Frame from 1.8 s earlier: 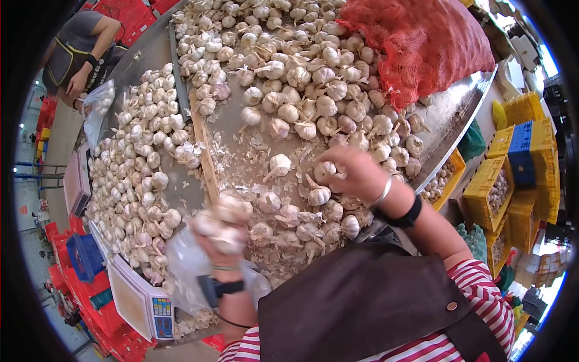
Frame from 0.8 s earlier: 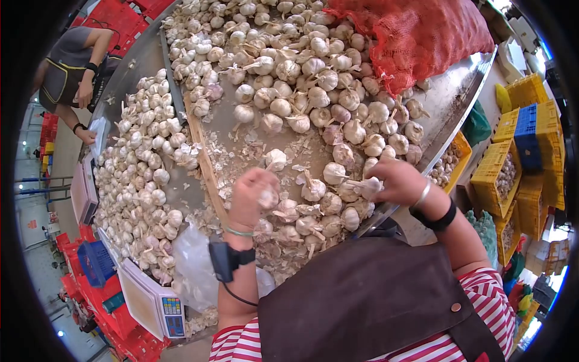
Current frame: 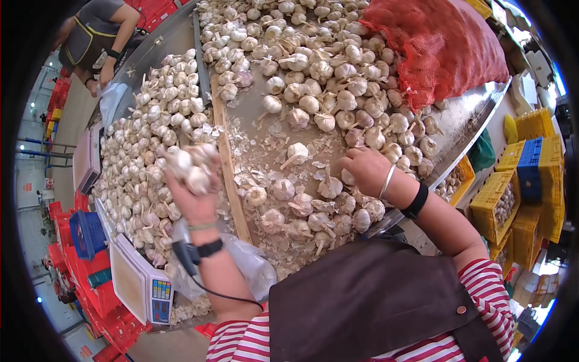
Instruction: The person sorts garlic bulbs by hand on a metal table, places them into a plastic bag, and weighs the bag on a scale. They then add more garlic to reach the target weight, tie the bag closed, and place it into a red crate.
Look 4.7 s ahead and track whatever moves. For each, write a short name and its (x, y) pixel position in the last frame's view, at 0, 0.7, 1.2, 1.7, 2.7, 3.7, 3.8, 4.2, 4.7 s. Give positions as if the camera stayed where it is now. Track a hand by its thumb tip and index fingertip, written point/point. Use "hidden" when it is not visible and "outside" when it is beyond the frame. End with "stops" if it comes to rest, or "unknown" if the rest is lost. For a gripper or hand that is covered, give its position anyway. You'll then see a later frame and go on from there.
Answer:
garlic bulb: (297, 153) (268, 160) (288, 188) hidden hidden hidden hidden hidden hidden
garlic bulb: (349, 175) (362, 169) (319, 176) (252, 220) hidden hidden hidden hidden hidden
garlic bulb: hidden hidden hidden hidden hidden (302, 247) (303, 242) (157, 211) hidden
garlic bulb: hidden hidden hidden hidden hidden (331, 207) (298, 219) (146, 205) hidden
garlic bulb: hidden hidden hidden hidden hidden hidden hidden (316, 221) (402, 183)
left hand: (164, 168)/(187, 148) (279, 153)/(280, 147) (285, 191)/(288, 180) (295, 233)/(284, 207) (284, 235)/(285, 223) (290, 214)/(325, 209) (276, 207)/(327, 202) (149, 210)/(146, 202) (286, 215)/(286, 206)
right hand: (353, 175)/(344, 167) (348, 166)/(334, 157) (325, 185)/(321, 170) (271, 225)/(244, 211) (300, 201)/(296, 190) (336, 220)/(341, 196) (311, 237)/(301, 205) (322, 223)/(318, 213) (405, 198)/(396, 172)

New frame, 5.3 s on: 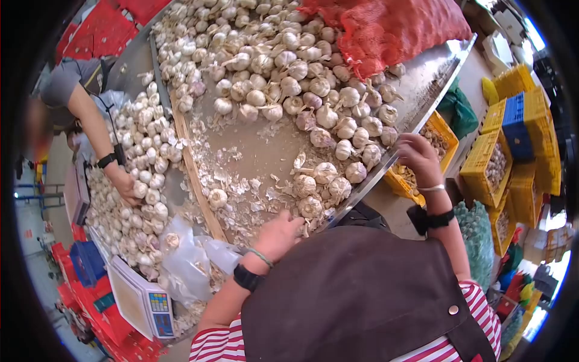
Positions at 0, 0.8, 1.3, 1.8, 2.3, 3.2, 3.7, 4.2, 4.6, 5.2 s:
stack of clear plastic bags: (192, 261) (192, 261) (192, 261) (192, 261) (192, 261) (192, 261) (193, 269) (221, 178) (271, 166) (284, 174)
wooden divider strip: (194, 174) (194, 174) (194, 174) (194, 174) (194, 174) (197, 146) (192, 124) stops
handful of garlic bulbs: hidden (315, 128) (315, 147) (288, 233) (168, 289) (130, 219) hidden hidden hidden hidden
left hand: (303, 237)/(301, 226) (327, 154)/(326, 133) (320, 156)/(307, 136) (254, 229)/(292, 187) (160, 292)/(161, 268) (144, 217)/(126, 216) (189, 290)/(175, 285) (214, 282)/(204, 276) (214, 263)/(203, 258) (143, 195)/(135, 195)
right hand: (401, 150)/(400, 137) (374, 122)/(368, 125) (358, 145)/(363, 141) (329, 200)/(293, 164) (177, 290)/(157, 263) (222, 199)/(214, 192) (198, 280)/(196, 270) (243, 193)/(237, 185) (291, 174)/(278, 162) (336, 139)/(335, 111)

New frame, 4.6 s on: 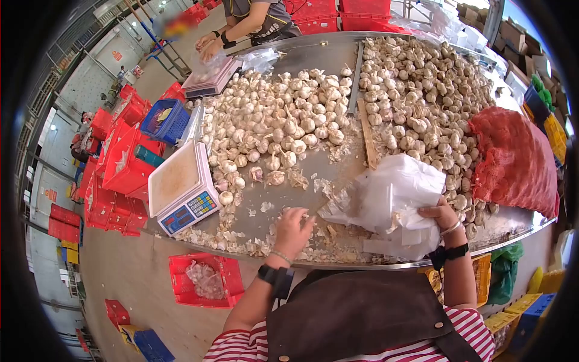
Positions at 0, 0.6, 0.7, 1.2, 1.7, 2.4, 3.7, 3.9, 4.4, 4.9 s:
stack of clear plastic bags: (398, 201) (388, 215) (388, 215) (388, 215) (388, 215) (375, 201) (380, 213) (382, 211) (396, 207) (396, 207)
clear plastic bag: hidden hidden hidden hidden hidden (384, 176) (213, 257) (225, 260) (173, 253) (223, 251)
garlic bulb: hidden (290, 127) (285, 124) (377, 183) (474, 279) hidden hidden hidden hidden hidden
clump of garlic skins: hidden hidden hidden hidden hidden hidden (285, 234) (285, 234) (229, 236) (222, 230)
left hand: (314, 220)/(305, 210) (294, 132)/(285, 125) (294, 129)/(288, 122) (381, 194)/(384, 174) (389, 211)/(382, 198) (394, 189)/(391, 190) (174, 271)/(179, 264) (187, 264)/(194, 257) (158, 258)/(157, 254) (209, 242)/(210, 242)
right hand: (419, 213)/(416, 201) (447, 217)/(456, 202) (450, 228)/(457, 216) (407, 212)/(414, 192) (486, 269)/(482, 268) (408, 224)/(412, 205) (408, 229)/(393, 230) (402, 234)/(389, 230) (255, 255)/(236, 230) (233, 249)/(227, 242)

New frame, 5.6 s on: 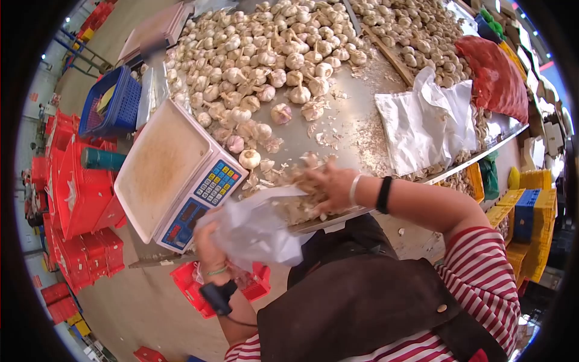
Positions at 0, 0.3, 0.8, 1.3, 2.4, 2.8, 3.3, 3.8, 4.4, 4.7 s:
clear plastic bag: (253, 231) (193, 265) (273, 185) (434, 130) (409, 162) (401, 155) (367, 137) (330, 150) (374, 158) (336, 142)
clump of garlic skins: (303, 186) (253, 205) (341, 198) (487, 175) hidden hidden hidden hidden hidden hidden
left hand: (210, 224)/(218, 208) (155, 269)/(152, 259) (233, 213)/(238, 194) (429, 106)/(420, 101) (289, 154)/(256, 149) (310, 93)/(284, 83) (362, 128)/(351, 114) (285, 189)/(267, 167) (334, 162)/(335, 166) (287, 130)/(281, 140)
right hand: (317, 214)/(304, 171) (277, 237)/(257, 230) (362, 206)/(359, 200) (482, 182)/(481, 178) (438, 158)/(436, 153) (427, 159)/(427, 153) (358, 145)/(371, 140) (375, 108)/(371, 104) (394, 116)/(388, 116) (361, 106)/(367, 105)

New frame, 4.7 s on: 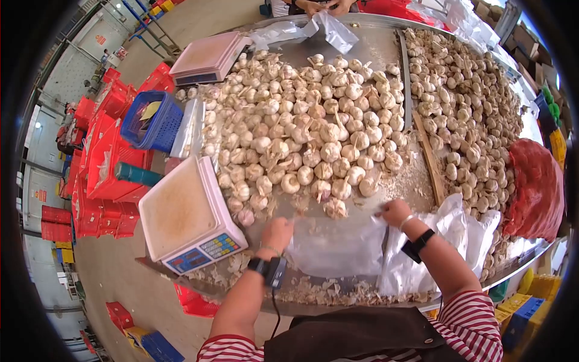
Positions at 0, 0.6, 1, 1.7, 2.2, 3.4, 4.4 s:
clear plastic bag: (335, 246) (340, 175) (327, 262) (151, 240) (150, 244) (142, 235) (281, 311)
left hand: (293, 222)/(287, 226) (281, 166)/(277, 169) (257, 258)/(257, 255) (127, 253)/(128, 247) (125, 250)/(129, 249) (105, 255)/(103, 247) (302, 296)/(314, 290)
right hand: (376, 216)/(384, 214) (394, 162)/(396, 163) (392, 234)/(389, 230) (191, 204)/(187, 198) (211, 204)/(203, 194) (211, 191)/(208, 183) (299, 307)/(289, 280)

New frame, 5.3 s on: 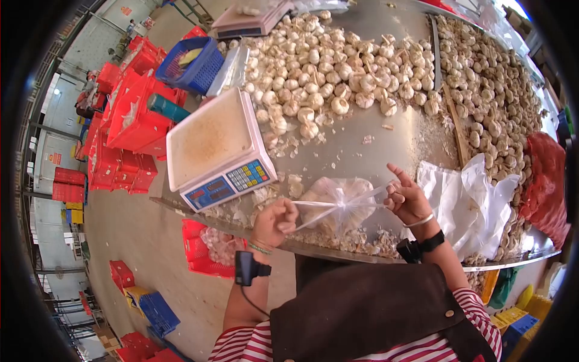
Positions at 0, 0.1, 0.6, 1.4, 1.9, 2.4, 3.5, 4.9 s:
stack of clear plastic bags: (466, 208) (466, 208) (466, 208) (466, 208) (433, 221) (460, 213) (463, 214) (467, 191)
clear plastic bag: (337, 206) (344, 206) (345, 209) (210, 255) (181, 254) hidden hidden hidden
clear plastic bag: hidden hidden hidden hidden hidden hidden (414, 142) (402, 207)
left hand: (288, 206)/(290, 211) (311, 210)/(323, 199) (313, 192)/(316, 197) (202, 262)/(204, 252) (222, 233)/(223, 238) (376, 216)/(374, 214) (390, 108)/(393, 106) (311, 96)/(291, 94)
right hand: (393, 189)/(387, 167) (388, 192)/(381, 154) (382, 204)/(376, 193) (244, 207)/(242, 191) (427, 203)/(432, 191) (458, 216)/(461, 211) (476, 222)/(481, 198) (426, 220)/(427, 221)

